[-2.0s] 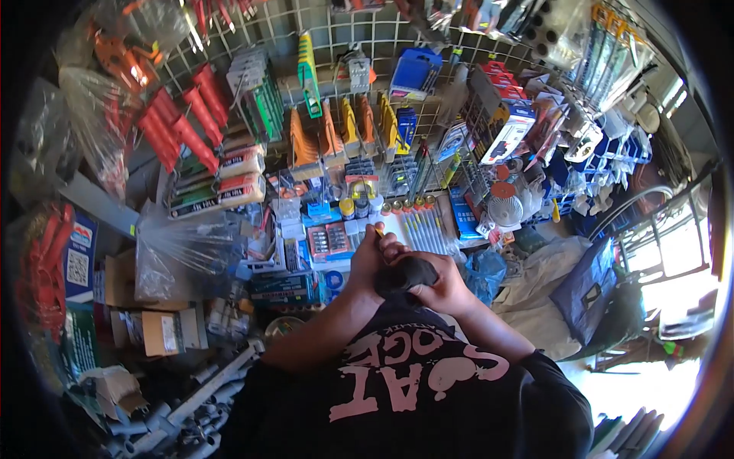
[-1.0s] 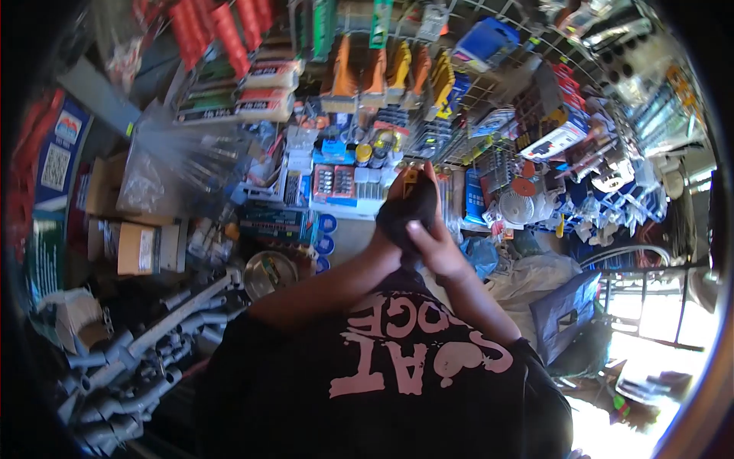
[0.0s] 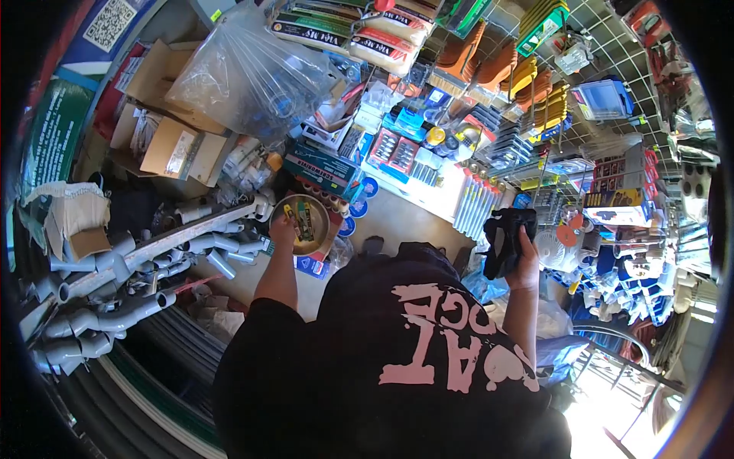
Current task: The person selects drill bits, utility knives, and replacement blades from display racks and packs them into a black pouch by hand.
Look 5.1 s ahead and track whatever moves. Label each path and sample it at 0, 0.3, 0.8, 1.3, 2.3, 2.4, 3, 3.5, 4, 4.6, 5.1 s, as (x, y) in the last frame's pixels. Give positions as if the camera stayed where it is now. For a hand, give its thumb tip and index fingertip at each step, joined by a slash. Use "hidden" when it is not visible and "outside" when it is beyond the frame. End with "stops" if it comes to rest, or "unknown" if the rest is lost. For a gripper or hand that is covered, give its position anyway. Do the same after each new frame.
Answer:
black cloth: (507, 240) (524, 246) (550, 245) (555, 274) (477, 271) (496, 258) (498, 208) (501, 208) (470, 226) (429, 222) (478, 255)
green blade pack: (541, 31) (541, 31) (541, 31) (536, 43) (442, 264) (457, 252) (477, 209) (490, 221) (445, 219) (382, 204) (282, 214)
left hand: (295, 217)/(291, 215) (300, 214)/(294, 210) (533, 85)/(527, 52) (537, 60)/(532, 32) (438, 269)/(435, 260) (450, 264)/(449, 255) (466, 238)/(465, 237) (468, 246)/(467, 235) (455, 191)/(453, 186) (377, 191)/(373, 185) (284, 218)/(279, 213)
right hand: (523, 227)/(513, 217) (541, 235)/(532, 224) (581, 248)/(566, 219) (584, 280)/(571, 246) (476, 281)/(477, 259) (486, 266)/(488, 245) (521, 210)/(502, 176) (495, 216)/(508, 189) (506, 208)/(465, 196) (421, 233)/(424, 225) (471, 259)/(473, 248)

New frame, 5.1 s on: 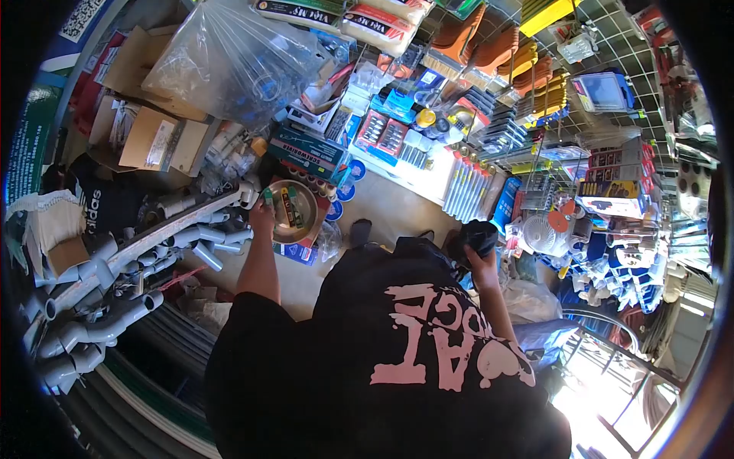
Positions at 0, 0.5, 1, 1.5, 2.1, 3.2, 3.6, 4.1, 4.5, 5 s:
black cloth: (474, 242) (476, 247) (501, 240) (552, 230) (553, 240) (561, 264) (554, 231) (496, 224) (470, 218) (478, 241)
green blade pack: (268, 201) (275, 209) hidden hidden hidden hidden hidden hidden (279, 237) hidden
yellow blade pack: (547, 17) (547, 17) (547, 17) (551, 16) (544, 23) (528, 254) (549, 205) (475, 201) (433, 190) (284, 211)
left hand: (270, 206)/(265, 200) (278, 213)/(274, 208) (296, 156)/(297, 160) (559, 42)/(545, 16) (541, 38)/(543, 35) (517, 254)/(516, 252) (510, 251)/(519, 237) (479, 182)/(484, 185) (437, 198)/(446, 184) (283, 206)/(281, 199)
right hand: (466, 246)/(468, 235) (470, 252)/(474, 242) (500, 240)/(497, 234) (554, 247)/(553, 220) (557, 257)/(551, 229) (558, 262)/(566, 240) (534, 244)/(557, 211) (478, 246)/(481, 214) (456, 226)/(457, 206) (465, 254)/(476, 229)

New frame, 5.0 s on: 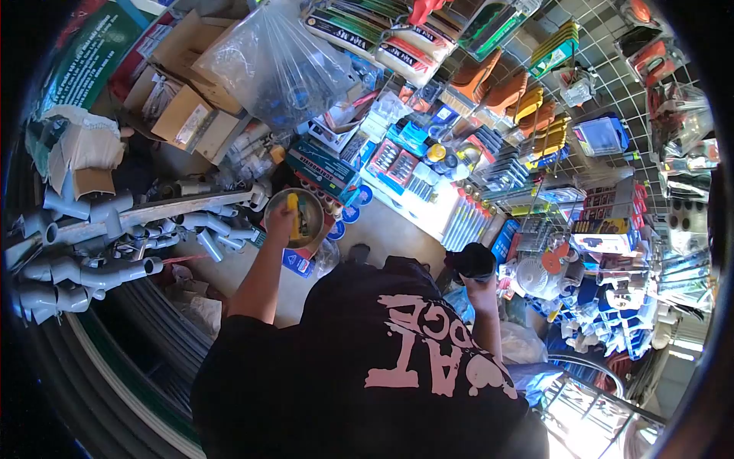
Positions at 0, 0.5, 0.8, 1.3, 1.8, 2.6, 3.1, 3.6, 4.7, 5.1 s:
black cloth: (471, 262) (461, 280) (466, 284) (519, 246) (540, 270) (476, 257) (533, 246) (537, 227) (583, 307) (567, 299)
green blade pack: (554, 59) (554, 59) (554, 59) (554, 59) (553, 72) (461, 229) (489, 233) (524, 191) (574, 281) (570, 283)
left hand: (293, 211)/(291, 204) (286, 213)/(282, 207) (291, 200)/(284, 196) (551, 99)/(539, 60) (554, 90)/(547, 80) (446, 233)/(454, 224) (492, 242)/(492, 241) (513, 202)/(518, 212) (554, 306)/(558, 303) (539, 301)/(549, 290)
right hand: (458, 272)/(470, 251) (451, 292)/(461, 274) (458, 294)/(466, 276) (508, 273)/(526, 224) (551, 290)/(549, 255) (480, 272)/(483, 249) (533, 247)/(530, 235) (530, 244)/(541, 214) (593, 318)/(587, 287) (568, 303)/(574, 279)

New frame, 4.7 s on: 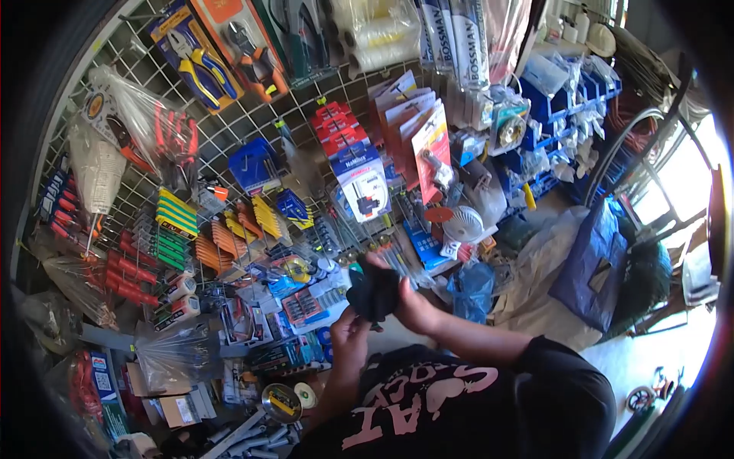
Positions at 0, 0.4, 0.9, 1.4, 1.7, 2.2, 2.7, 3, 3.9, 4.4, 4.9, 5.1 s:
black cloth: (375, 293) (354, 309) (327, 330) (320, 342) (316, 338) (313, 344) (324, 337) (315, 350) (321, 322) (425, 317) (397, 308) (363, 309)
green blade pack: (358, 279) (350, 290) (317, 320) (284, 328) (279, 347) (260, 381) (273, 407) (274, 408) hidden hidden hidden hidden
yellow blade pack: (177, 227) (177, 227) (177, 227) (177, 227) (177, 227) (177, 227) (177, 227) (177, 227) (177, 227) (168, 237) (185, 280) (333, 311)
left hand: (370, 317)/(373, 308) (356, 330)/(352, 313) (309, 311)/(318, 308) (285, 325)/(292, 314) (279, 345)/(274, 330) (252, 378)/(252, 371) (277, 409)/(274, 406) (274, 407)/(270, 404) (195, 290)/(186, 283) (175, 236)/(171, 236) (202, 292)/(201, 289) (322, 330)/(325, 324)
right hand: (397, 283)/(370, 265) (351, 316)/(343, 287) (321, 336)/(315, 322) (319, 353)/(310, 341) (313, 325)/(305, 330) (310, 327)/(303, 333) (322, 320)/(318, 323) (311, 333)/(309, 335) (336, 311)/(318, 297) (454, 308)/(427, 290) (431, 297)/(397, 279) (395, 307)/(359, 281)

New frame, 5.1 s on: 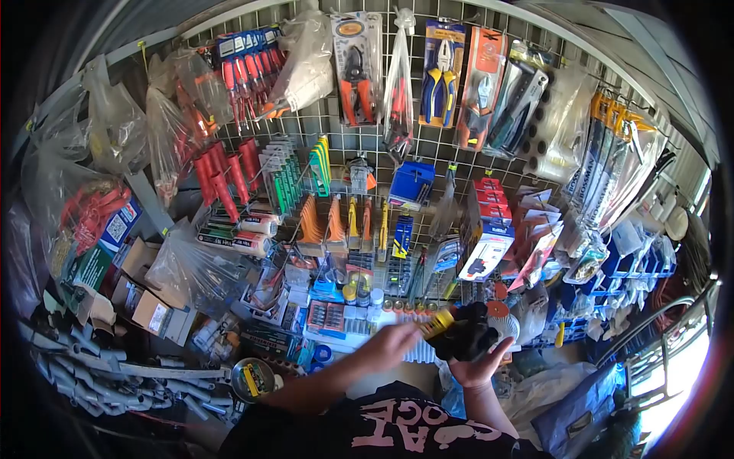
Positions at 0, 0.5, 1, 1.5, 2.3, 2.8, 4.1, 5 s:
black cloth: (463, 333) (428, 364) (482, 332) (457, 331) (430, 344) (436, 346) (369, 343) (351, 328)
yellow blade pack: (434, 325) (409, 364) (455, 349) (447, 330) (401, 338) (403, 339) (248, 379) (233, 366)
left hand: (419, 334)/(418, 332) (404, 370)/(400, 366) (443, 358)/(449, 362) (436, 349)/(439, 339) (421, 367)/(422, 355) (404, 342)/(410, 339) (239, 376)/(238, 374) (263, 332)/(251, 324)
right hand: (493, 340)/(470, 312) (424, 369)/(428, 360) (488, 326)/(478, 319) (463, 345)/(464, 305) (421, 364)/(427, 328) (426, 358)/(427, 337) (367, 359)/(369, 330) (348, 339)/(354, 313)

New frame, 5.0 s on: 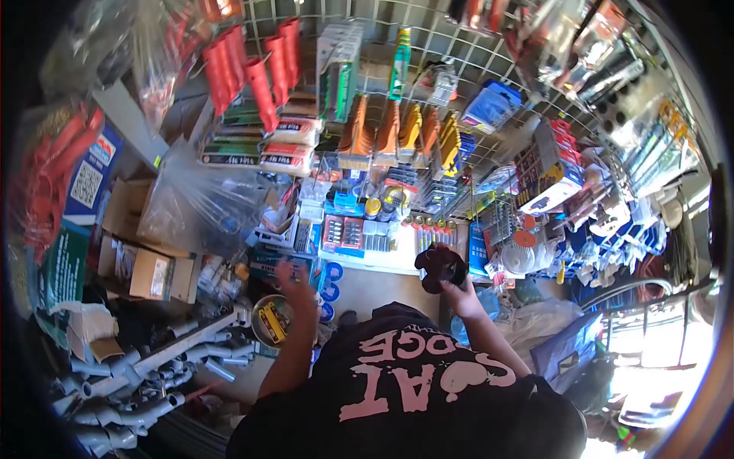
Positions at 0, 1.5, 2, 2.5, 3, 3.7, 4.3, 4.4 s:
black cloth: (440, 267) (522, 272) (518, 325) (578, 301) (589, 294) (564, 294) (552, 297) (552, 300)
green blade pack: (398, 72) (486, 273) (498, 313) (545, 299) (546, 278) (562, 276) (540, 276) (535, 270)
left hand: (301, 271)/(285, 263) (480, 278)/(478, 272) (501, 320)/(492, 313) (547, 305)/(544, 309) (544, 290)/(542, 292) (539, 310)/(533, 313) (541, 270)/(539, 267) (537, 266)/(535, 263)
right hand: (440, 282)/(441, 250) (531, 294)/(525, 240) (522, 329)/(517, 315) (571, 303)/(576, 287) (600, 307)/(588, 267) (566, 308)/(561, 269) (548, 312)/(554, 274) (549, 319)/(554, 275)

